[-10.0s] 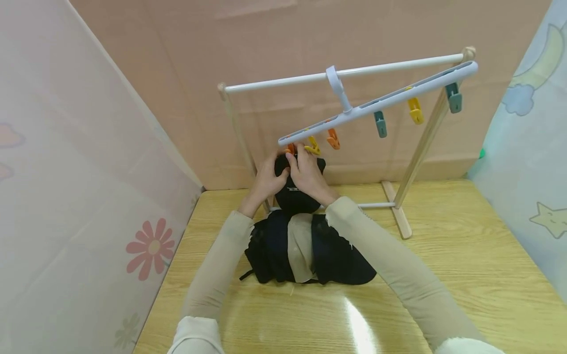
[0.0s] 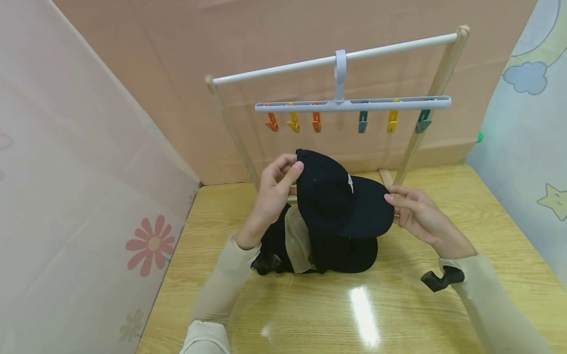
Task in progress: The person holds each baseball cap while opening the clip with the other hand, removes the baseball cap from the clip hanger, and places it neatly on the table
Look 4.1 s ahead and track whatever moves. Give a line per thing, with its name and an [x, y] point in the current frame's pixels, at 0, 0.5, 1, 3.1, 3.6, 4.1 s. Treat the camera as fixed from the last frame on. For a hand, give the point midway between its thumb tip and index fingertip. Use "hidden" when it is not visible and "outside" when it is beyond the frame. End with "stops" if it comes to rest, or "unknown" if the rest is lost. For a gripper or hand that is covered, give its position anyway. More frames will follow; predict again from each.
black baseball cap with white logo: [339, 197] [342, 204] [343, 209] [353, 226] [358, 231] [361, 233]
left hand: [309, 165] [313, 172] [317, 177] [326, 205] [331, 210] [334, 213]

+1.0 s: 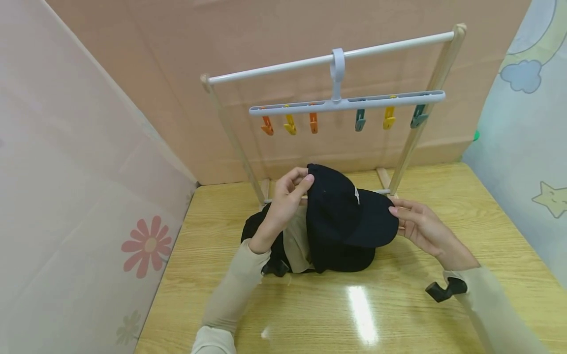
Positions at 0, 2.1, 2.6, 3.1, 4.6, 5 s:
black baseball cap with white logo: [346, 208] [357, 225] [361, 229] [364, 231] [364, 239] [362, 240]
left hand: [319, 178] [328, 205] [333, 210] [336, 213] [342, 225] [343, 228]
right hand: [396, 208] [406, 223] [410, 227] [411, 229] [404, 235] [403, 236]

